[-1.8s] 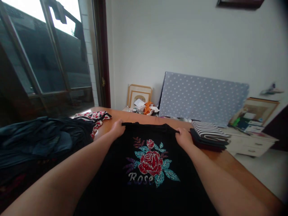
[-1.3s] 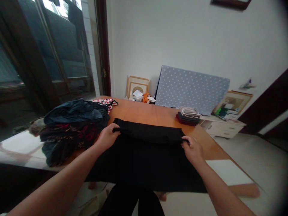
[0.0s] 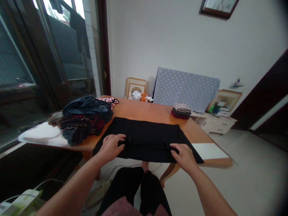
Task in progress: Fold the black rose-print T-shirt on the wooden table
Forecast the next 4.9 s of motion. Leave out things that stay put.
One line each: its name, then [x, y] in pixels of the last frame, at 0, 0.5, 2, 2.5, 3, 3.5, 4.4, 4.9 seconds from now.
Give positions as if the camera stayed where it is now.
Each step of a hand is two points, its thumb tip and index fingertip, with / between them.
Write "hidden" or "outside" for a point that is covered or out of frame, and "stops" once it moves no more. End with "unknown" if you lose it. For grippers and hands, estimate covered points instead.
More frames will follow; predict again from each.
black rose-print T-shirt: [146, 140] [147, 140] [148, 143] [151, 137] [151, 133] stops
left hand: [122, 145]/[125, 137] [120, 152]/[125, 150] [126, 121]/[125, 118] [129, 115]/[128, 114] [137, 118]/[135, 115] [137, 119]/[133, 115] [129, 135]/[130, 130] [129, 139]/[129, 134]
right hand: [174, 151]/[171, 146] [177, 158]/[172, 155] unknown

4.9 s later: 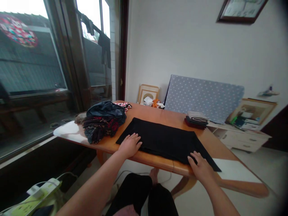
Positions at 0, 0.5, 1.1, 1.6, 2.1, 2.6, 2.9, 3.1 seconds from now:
left hand: [141, 143]/[141, 138] [140, 144]/[140, 138] [115, 135]/[117, 133] [125, 141]/[127, 140] [136, 136]/[135, 138] [142, 137]/[141, 131] stops
right hand: [190, 159]/[191, 155] [190, 159]/[190, 155] [190, 160]/[191, 155] [190, 159]/[191, 155] [190, 159]/[190, 155] [191, 156]/[191, 152] [189, 149]/[192, 145] [192, 151]/[194, 147]

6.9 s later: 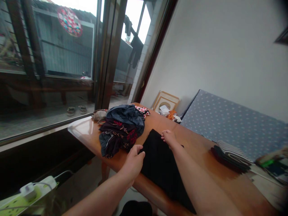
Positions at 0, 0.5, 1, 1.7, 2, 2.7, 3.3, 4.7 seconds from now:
black rose-print T-shirt: [162, 166] [167, 164] [168, 165] [194, 180] [193, 179] [197, 176] [197, 178] [188, 189]
left hand: [144, 152]/[144, 148] [145, 155]/[146, 149] [144, 155]/[144, 151] [166, 149]/[163, 151] unknown
right hand: [163, 132]/[161, 134] [181, 151]/[182, 154] [188, 177]/[190, 179] [226, 196]/[220, 191] [226, 203]/[220, 198] outside outside [175, 151]/[169, 143]

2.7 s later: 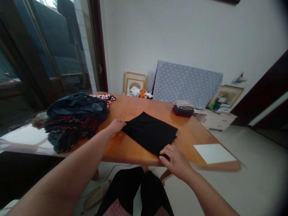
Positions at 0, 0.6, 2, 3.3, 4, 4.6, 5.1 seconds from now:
black rose-print T-shirt: [151, 132] [151, 133] [148, 143] [145, 143] [147, 136] [147, 142] [151, 135]
left hand: [126, 124]/[124, 126] [124, 122]/[120, 126] [125, 142]/[122, 144] [114, 136]/[117, 134] [115, 136]/[118, 136] [120, 142]/[123, 141] [126, 122]/[126, 124]
right hand: [162, 158]/[161, 156] [162, 158]/[160, 155] [137, 122]/[132, 118] [136, 121]/[135, 121] [125, 143]/[125, 143] [131, 125]/[133, 128] [130, 132]/[130, 135]

